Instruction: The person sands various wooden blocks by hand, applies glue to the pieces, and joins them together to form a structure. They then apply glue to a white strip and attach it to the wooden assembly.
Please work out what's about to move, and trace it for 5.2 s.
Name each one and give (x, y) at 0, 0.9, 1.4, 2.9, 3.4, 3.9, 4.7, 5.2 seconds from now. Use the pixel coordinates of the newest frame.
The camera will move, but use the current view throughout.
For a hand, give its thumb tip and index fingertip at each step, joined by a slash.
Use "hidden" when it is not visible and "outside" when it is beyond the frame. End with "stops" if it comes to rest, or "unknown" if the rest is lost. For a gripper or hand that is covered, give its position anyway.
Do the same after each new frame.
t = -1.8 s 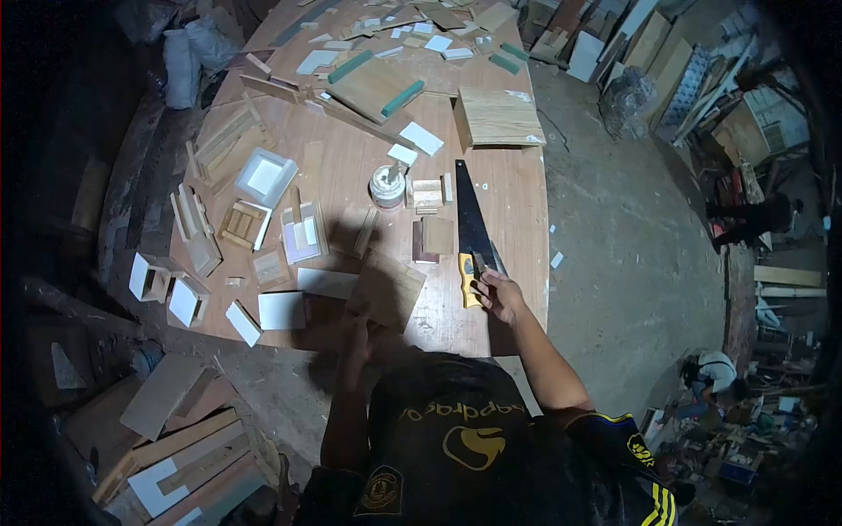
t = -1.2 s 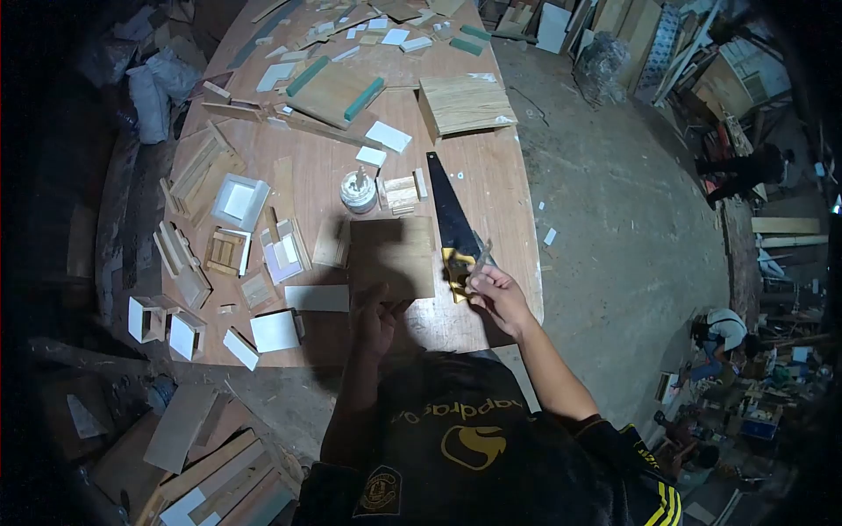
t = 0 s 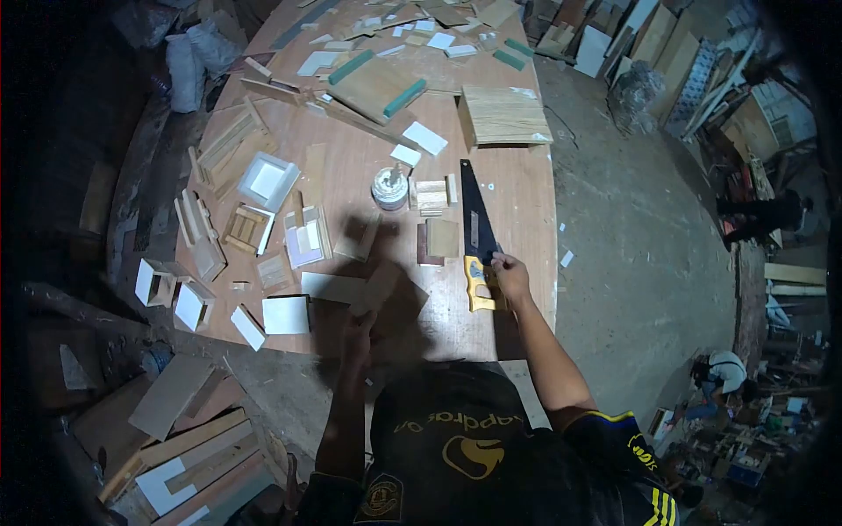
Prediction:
square plywood panel: (389, 297) (534, 261) (524, 232) (516, 224) stops
small wooden block: (442, 238) (442, 238) (442, 238) (442, 238) (445, 235) (472, 264) (514, 312) (492, 287)
left hand: (375, 312)/(370, 306) (400, 308)/(405, 305) (432, 325)/(435, 320) (466, 285)/(456, 290) (464, 254)/(429, 230) (487, 280)/(470, 261) (473, 352)/(468, 352) (387, 342)/(392, 341)
right hand: (495, 259)/(495, 255) (549, 278)/(549, 282) (546, 246)/(540, 245) (535, 308)/(530, 304) (559, 321)/(555, 316) (541, 308)/(532, 303) (517, 309)/(506, 306) (493, 287)/(484, 269)

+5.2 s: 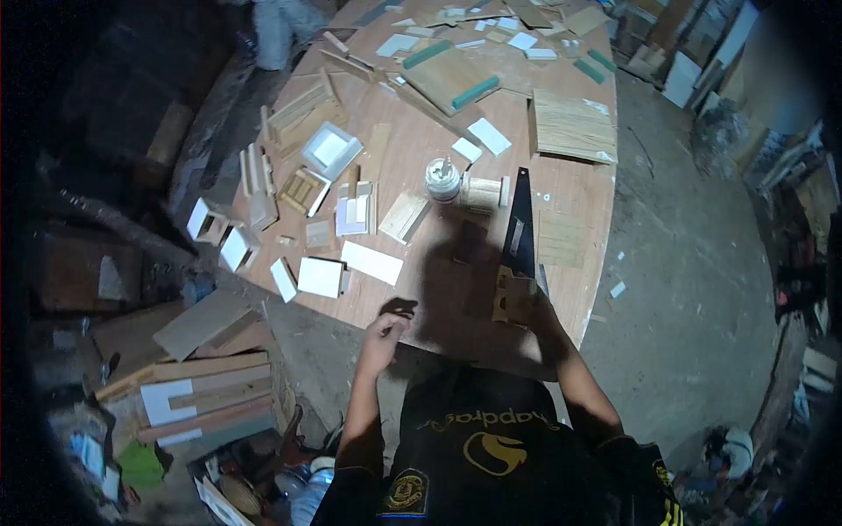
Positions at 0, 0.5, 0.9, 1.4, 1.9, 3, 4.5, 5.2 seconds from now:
small wooden block: (518, 299) (447, 242) (446, 232) stops
reddish-brown sanding block: (470, 242) (470, 242) (470, 242) (470, 242) (470, 242) (472, 242) (411, 307) (441, 322)
left hand: (402, 324)/(407, 324) (313, 294)/(321, 298) (299, 277)/(306, 279) (335, 281)/(301, 253) (348, 287)/(314, 253) (344, 280)/(308, 253) (405, 300)/(412, 304) (434, 312)/(436, 318)
right hand: (518, 298)/(516, 279) (444, 234)/(451, 232) (441, 215)/(457, 224) (452, 239)/(469, 225) (453, 248)/(470, 232) (461, 262)/(483, 233) (397, 338)/(424, 278) (420, 351)/(454, 293)

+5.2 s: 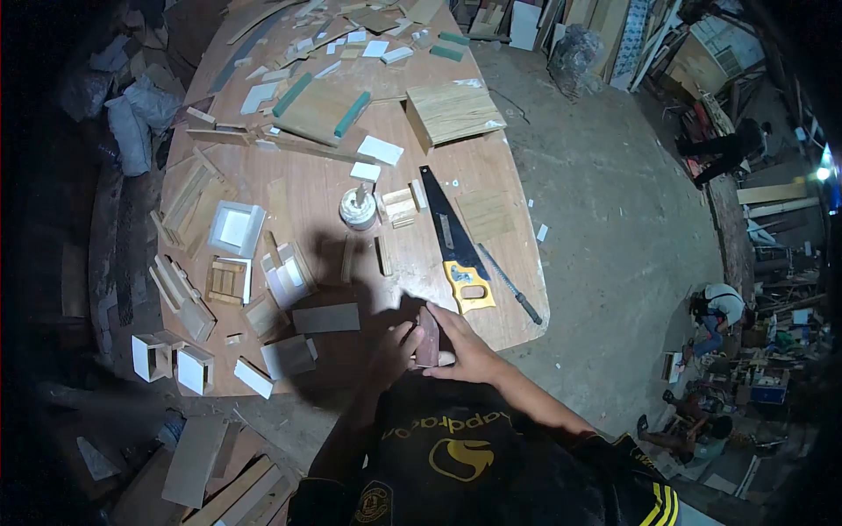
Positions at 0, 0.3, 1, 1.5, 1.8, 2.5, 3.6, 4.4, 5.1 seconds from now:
small grey sandpaper strip: (446, 231) (446, 231) hidden hidden hidden (445, 228) (439, 267) (465, 209) (458, 120)
reddish-brown sanding block: (428, 338) (460, 326) (454, 133) (444, 116) stops
left hand: (415, 333)/(417, 337) (445, 317)/(451, 320) (421, 351)/(434, 346) (419, 365)/(426, 359) (421, 375)/(424, 368) (382, 346)/(386, 340) (236, 312)/(244, 315) (292, 279)/(302, 284) (357, 325)/(365, 325)
right hand: (430, 371)/(433, 305) (469, 355)/(467, 294) (460, 142)/(462, 115) (425, 191)/(420, 172) (468, 238)/(465, 226) (447, 240)/(460, 232) (442, 271)/(437, 275) (470, 212)/(467, 215) (475, 110)/(478, 106)

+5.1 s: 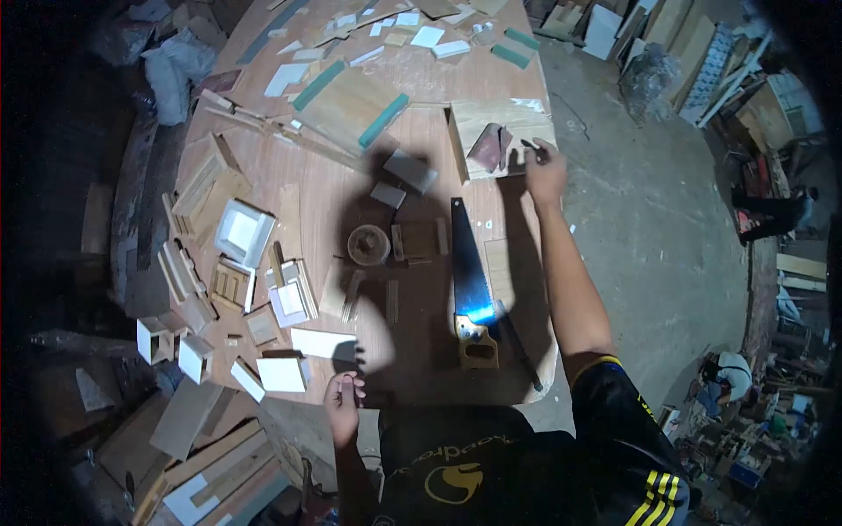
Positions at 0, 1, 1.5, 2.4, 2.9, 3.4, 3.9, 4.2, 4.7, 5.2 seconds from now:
square plywood panel: (510, 270) (510, 270) (510, 270) (510, 270) (510, 270) (510, 270) (518, 268) (508, 263) (497, 313) (455, 396)
flat wooden piece with raised strip: (342, 292) (342, 292) (342, 292) (351, 294) (362, 302) stops
left hand: (346, 378)/(355, 376) (376, 386)/(382, 383) (351, 359)/(353, 354) (334, 273)/(330, 271) (348, 301)/(335, 291) (339, 318)/(327, 296) (400, 357)/(397, 345) (421, 391)/(414, 379) (459, 372)/(467, 353) (414, 405)/(448, 382)
right hand: (528, 150)/(533, 144) (529, 260)/(525, 260) (500, 304)/(500, 304) (504, 399)/(502, 398) (497, 408)/(494, 406) (507, 400)/(508, 396) (523, 297)/(521, 254) (520, 291)/(512, 246) (508, 356)/(507, 310) (482, 407)/(473, 366)

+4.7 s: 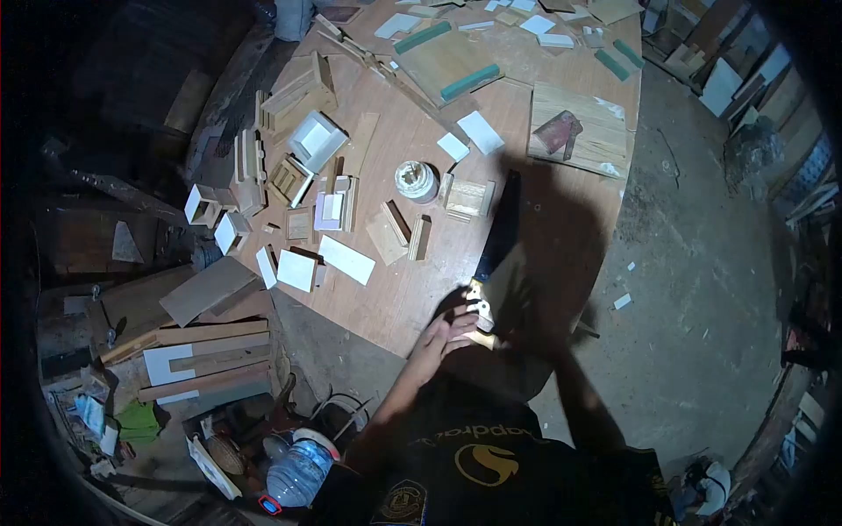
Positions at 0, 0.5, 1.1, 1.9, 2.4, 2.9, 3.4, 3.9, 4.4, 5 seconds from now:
square plywood panel: (510, 292) (434, 353) (369, 347) (316, 340) (317, 348) (296, 319) (334, 317) (346, 295) (332, 265) (297, 276)
left hand: (443, 322)/(462, 312) (390, 336)/(433, 332) (330, 336)/(337, 329) (268, 320)/(284, 309) (287, 349)/(297, 340) (275, 343)/(282, 327) (308, 306)/(316, 299) (319, 295)/(330, 286) (297, 269)/(313, 259) (259, 282)/(275, 270)
right hand: (501, 335)/(519, 289) (451, 371)/(462, 326) (391, 365)/(389, 355) (325, 375)/(326, 376) (328, 354)/(333, 342) (304, 353)/(309, 353) (341, 349)/(345, 337) (396, 331)/(402, 324) (417, 322)/(416, 319) (380, 324)/(381, 315)

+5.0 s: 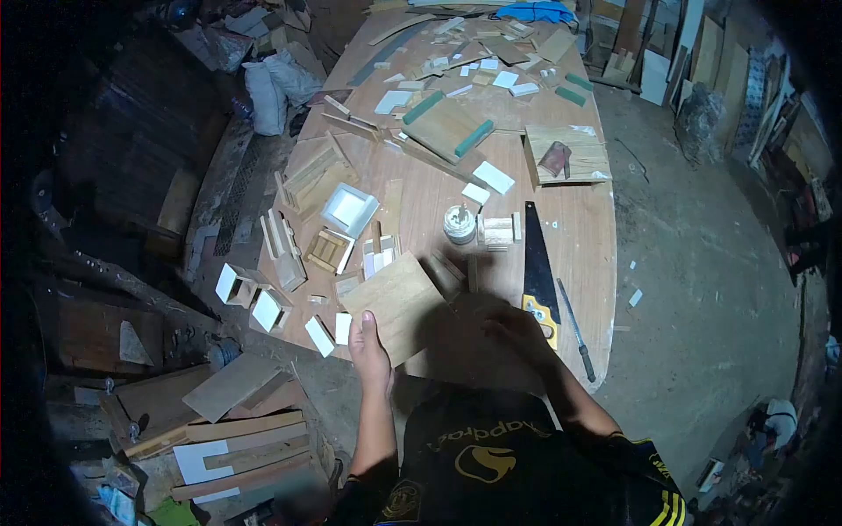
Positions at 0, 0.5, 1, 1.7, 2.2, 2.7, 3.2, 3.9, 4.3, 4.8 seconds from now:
square plywood panel: (393, 308) (424, 323) (422, 308) (436, 327) (452, 345) (483, 368) (540, 386) (662, 426) (660, 410) (660, 387)
left hand: (364, 313)/(374, 303) (398, 322)/(410, 314) (393, 307)/(398, 308) (412, 340)/(418, 324) (427, 351)/(441, 341) (459, 374)/(474, 364) (529, 404)/(545, 385) (654, 444)/(648, 429) (660, 413)/(657, 391) (656, 390)/(648, 374)
right hand: (487, 323)/(482, 320) (478, 333)/(476, 337) (462, 327)/(464, 324) (455, 330)/(460, 329) (470, 351)/(474, 349) (492, 380)/(492, 379) (554, 416)/(549, 420) (633, 472)/(638, 475) (663, 467)/(664, 463) (671, 417)/(677, 410)

